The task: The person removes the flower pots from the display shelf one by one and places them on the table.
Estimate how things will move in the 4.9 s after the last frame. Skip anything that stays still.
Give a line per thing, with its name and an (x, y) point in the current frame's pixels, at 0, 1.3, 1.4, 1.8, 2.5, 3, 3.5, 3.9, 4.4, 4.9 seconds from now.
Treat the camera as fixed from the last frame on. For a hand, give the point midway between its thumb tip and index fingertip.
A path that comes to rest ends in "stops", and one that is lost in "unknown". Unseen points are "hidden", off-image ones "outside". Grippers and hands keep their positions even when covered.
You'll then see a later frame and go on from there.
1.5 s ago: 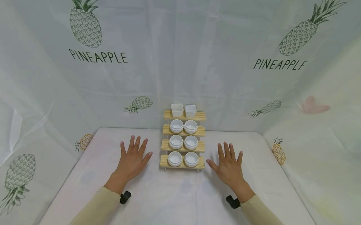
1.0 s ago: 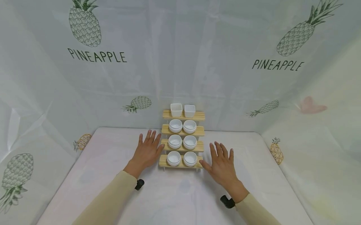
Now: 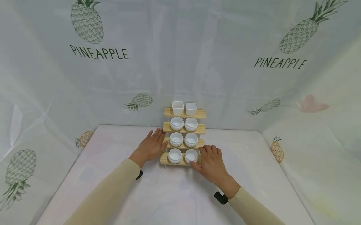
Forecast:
round white flower pot: (191, 156) (191, 156) (191, 156) (188, 163) (167, 179) (164, 179) (161, 176) stops
right hand: (196, 158) (193, 159) (194, 159) (191, 167) (169, 183) (167, 183) stops

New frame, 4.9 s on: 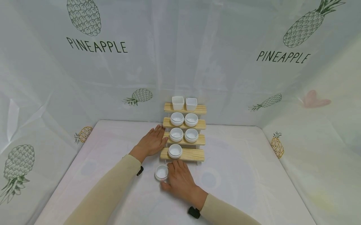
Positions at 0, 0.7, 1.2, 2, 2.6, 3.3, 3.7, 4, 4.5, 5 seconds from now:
round white flower pot: (175, 151) (175, 151) (174, 151) (176, 155) (178, 163) (177, 173) stops
right hand: (165, 177) (177, 155) (176, 155) (178, 158) (181, 168) (180, 177) stops

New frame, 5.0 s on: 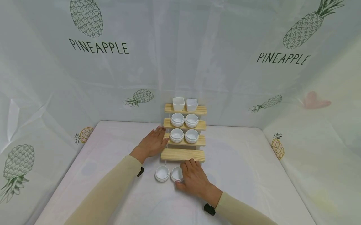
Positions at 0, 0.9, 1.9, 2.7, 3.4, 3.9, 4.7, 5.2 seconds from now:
round white flower pot: (191, 136) (191, 136) (191, 136) (192, 137) (192, 144) (196, 157) (193, 175) (193, 176)
right hand: (180, 179) (192, 146) (196, 141) (195, 141) (196, 146) (199, 160) (196, 179) (195, 180)

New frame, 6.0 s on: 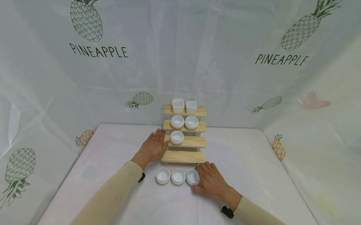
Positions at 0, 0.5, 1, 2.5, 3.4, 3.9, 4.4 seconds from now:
round white flower pot: (177, 137) (177, 137) (177, 137) (179, 141) (194, 152) (205, 163) (210, 176)
right hand: (195, 181) (193, 168) (181, 142) (181, 143) (198, 154) (210, 166) (214, 179)

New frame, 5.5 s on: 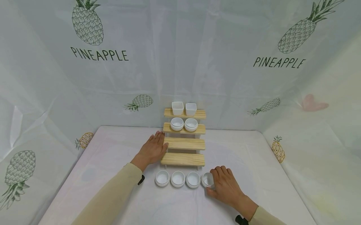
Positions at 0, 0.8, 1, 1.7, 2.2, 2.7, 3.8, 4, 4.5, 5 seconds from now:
round white flower pot: (191, 124) (191, 124) (191, 124) (191, 124) (190, 125) (192, 125) (188, 137) (186, 141) (173, 162) (161, 190)
right hand: (211, 183) (205, 147) (201, 140) (195, 127) (194, 129) (195, 128) (191, 140) (189, 144) (174, 165) (162, 194)

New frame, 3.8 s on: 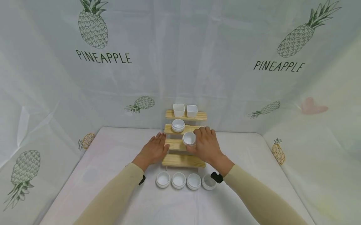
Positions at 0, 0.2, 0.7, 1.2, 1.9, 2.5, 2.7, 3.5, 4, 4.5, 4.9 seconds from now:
round white flower pot: (189, 139) (187, 143) (174, 163) (162, 190) (158, 199) stops
right hand: (192, 141) (190, 145) (175, 166) (163, 195) (160, 203) (160, 202) (160, 202) (177, 150) (182, 128) stops

